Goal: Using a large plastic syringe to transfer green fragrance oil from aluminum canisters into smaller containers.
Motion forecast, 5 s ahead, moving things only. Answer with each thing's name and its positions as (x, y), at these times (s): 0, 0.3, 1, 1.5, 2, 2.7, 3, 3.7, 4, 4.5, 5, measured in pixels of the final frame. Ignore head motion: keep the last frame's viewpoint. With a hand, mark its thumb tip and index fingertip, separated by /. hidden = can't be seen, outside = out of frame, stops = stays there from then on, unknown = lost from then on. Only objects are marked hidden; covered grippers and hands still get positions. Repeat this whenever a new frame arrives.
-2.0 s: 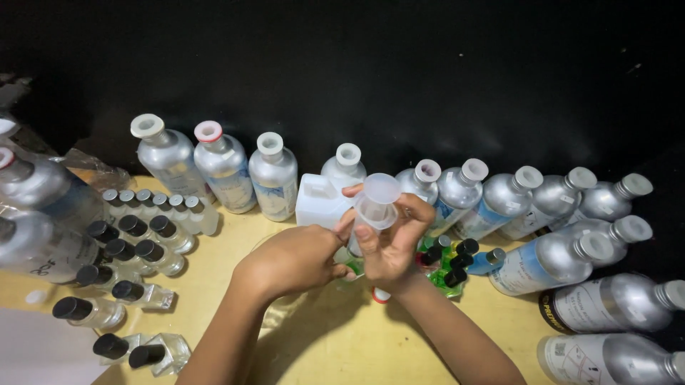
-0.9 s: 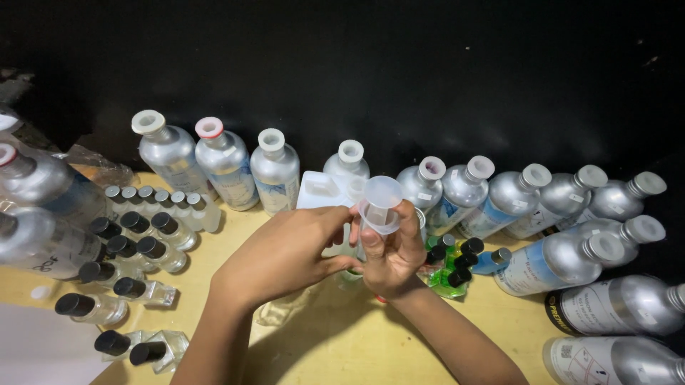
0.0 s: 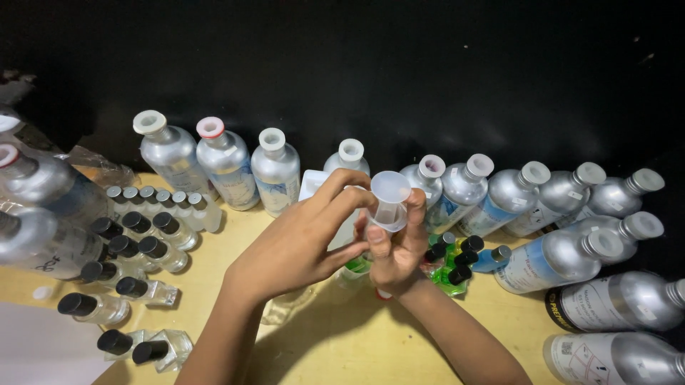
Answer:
large clear plastic syringe: (383, 216) (394, 210) (401, 213) (402, 215) (395, 211) (389, 206) (388, 212) (407, 231) (409, 232) (407, 230) (403, 230)
left hand: (376, 244)/(373, 211) (360, 244)/(388, 196) (366, 266)/(399, 193) (367, 270)/(403, 197) (357, 276)/(378, 172) (361, 299)/(348, 253) (365, 293)/(350, 251) (354, 289)/(350, 256) stops
right hand: (374, 231)/(406, 193) (389, 221)/(427, 179) (379, 228)/(435, 180) (377, 232)/(428, 192) (369, 223)/(417, 190) (374, 217)/(378, 174) (405, 217)/(372, 186) (459, 187)/(381, 225) (455, 192)/(384, 219) (443, 198)/(387, 200) (430, 202)/(392, 192)

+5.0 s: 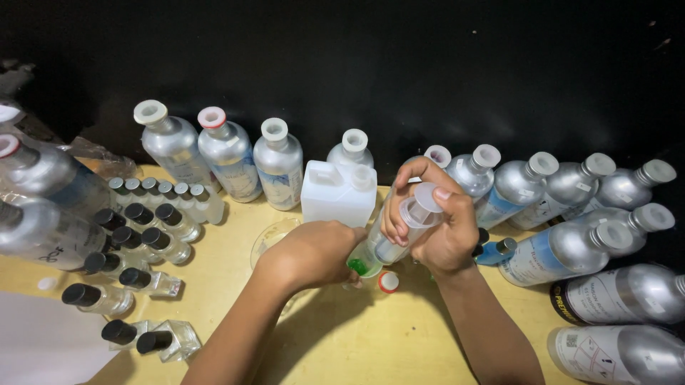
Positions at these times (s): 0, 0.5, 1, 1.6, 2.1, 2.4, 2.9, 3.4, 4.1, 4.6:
large clear plastic syringe: (408, 221) (401, 219) (397, 227) (392, 232) (391, 231) (392, 248) (390, 238) (397, 236) stops
small clear measuring cylinder: (363, 263) (362, 260) (357, 281) (363, 268) hidden hidden hidden hidden hidden (360, 280)
left hand: (356, 282)/(358, 246) (374, 276)/(369, 244) (397, 268)/(376, 252) (384, 260)/(379, 251) (388, 255)/(377, 254) (386, 263)/(376, 265) (387, 254)/(377, 263) (388, 259)/(366, 270) (387, 260)/(382, 274) (387, 270)/(375, 264)
right hand: (436, 193)/(397, 183) (429, 196)/(386, 191) (386, 219)/(366, 214) (381, 221)/(363, 225) (373, 227)/(358, 234) (367, 248)/(355, 244) (362, 240)/(357, 230) (374, 232)/(368, 224) (371, 232)/(364, 223) (378, 226)/(372, 221)

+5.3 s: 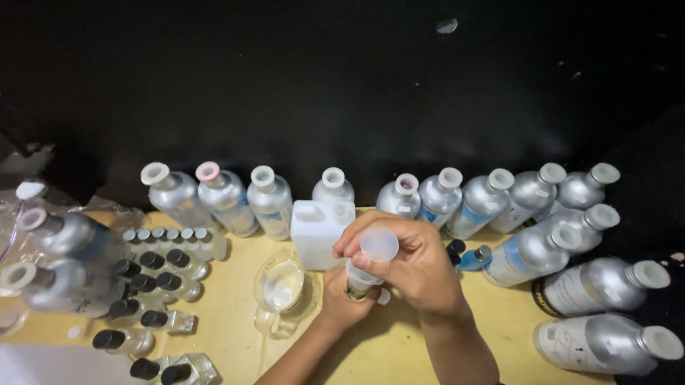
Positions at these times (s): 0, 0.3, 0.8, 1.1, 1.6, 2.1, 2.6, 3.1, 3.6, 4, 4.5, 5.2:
large clear plastic syringe: (369, 263) (357, 271) (376, 252) (376, 251) (373, 254) (382, 255) (389, 257) (386, 254) (381, 255) stops
small clear measuring cylinder: (356, 292) (353, 291) (360, 283) (362, 282) (361, 285) (364, 282) (368, 279) stops
left hand: (376, 282)/(372, 285) (376, 273)/(360, 277) (381, 278)/(359, 279) (380, 279)/(361, 272) (381, 280)/(363, 276) (379, 277)/(366, 282) (376, 274)/(372, 287) (372, 272)/(371, 290) stops
right hand: (353, 255)/(348, 259) (387, 257)/(328, 274) (400, 214)/(339, 250) (398, 212)/(340, 230) (392, 223)/(348, 227) (409, 227)/(370, 221) (421, 228)/(387, 215) (414, 227)/(390, 210) (403, 226)/(379, 213) (393, 228)/(372, 218) (388, 226)/(366, 222) (388, 223)/(371, 221)

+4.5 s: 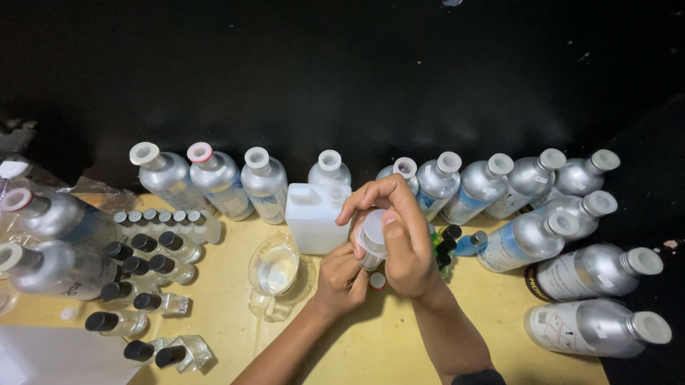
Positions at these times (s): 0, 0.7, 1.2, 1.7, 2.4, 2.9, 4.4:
small clear measuring cylinder: (367, 266) (366, 266) (364, 267) (354, 274) (354, 276) (355, 274) (356, 270)
left hand: (368, 258)/(363, 278) (367, 259)/(363, 279) (362, 260)/(359, 274) (356, 260)/(358, 275) (354, 265)/(347, 281) (361, 266)/(368, 261) (358, 265)/(359, 272)
right hand: (386, 212)/(364, 207) (387, 208)/(369, 206) (378, 219)/(360, 226) (350, 248)/(340, 231) (346, 264)/(354, 263) (375, 213)/(359, 235) (393, 233)/(333, 234)

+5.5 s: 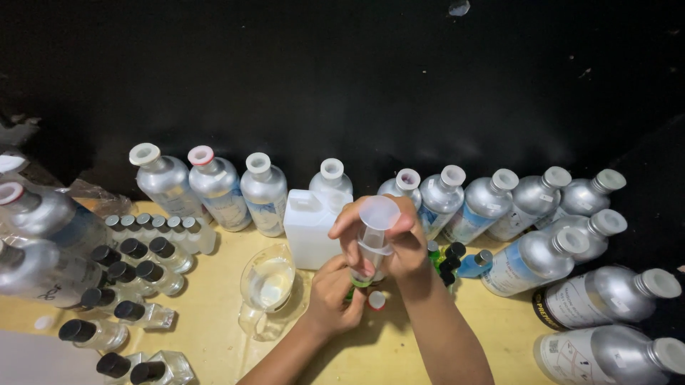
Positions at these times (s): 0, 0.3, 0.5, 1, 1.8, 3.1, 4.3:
right hand: (394, 229)/(334, 235) (404, 220)/(331, 223) (405, 211)/(340, 231) (401, 226)/(341, 243) (396, 234)/(342, 248) (389, 201)/(351, 229) (390, 194)/(354, 218)

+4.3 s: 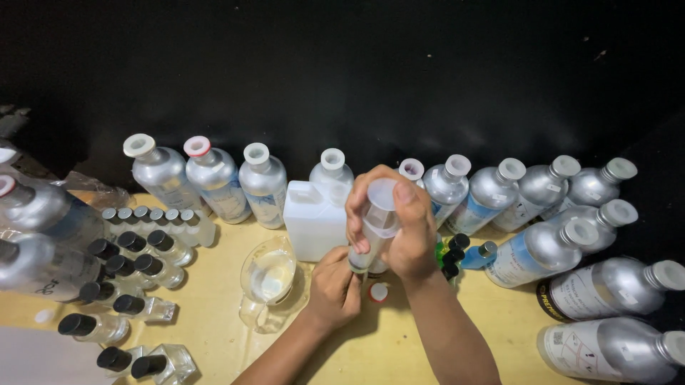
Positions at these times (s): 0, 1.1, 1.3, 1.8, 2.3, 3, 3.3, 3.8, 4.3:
right hand: (394, 184)/(356, 210) (412, 209)/(338, 189) (415, 205)/(337, 186) (435, 198)/(347, 196) (385, 226)/(356, 218) (375, 215)/(347, 199) (379, 213)/(344, 189) (387, 208)/(349, 172) (392, 206)/(359, 157)

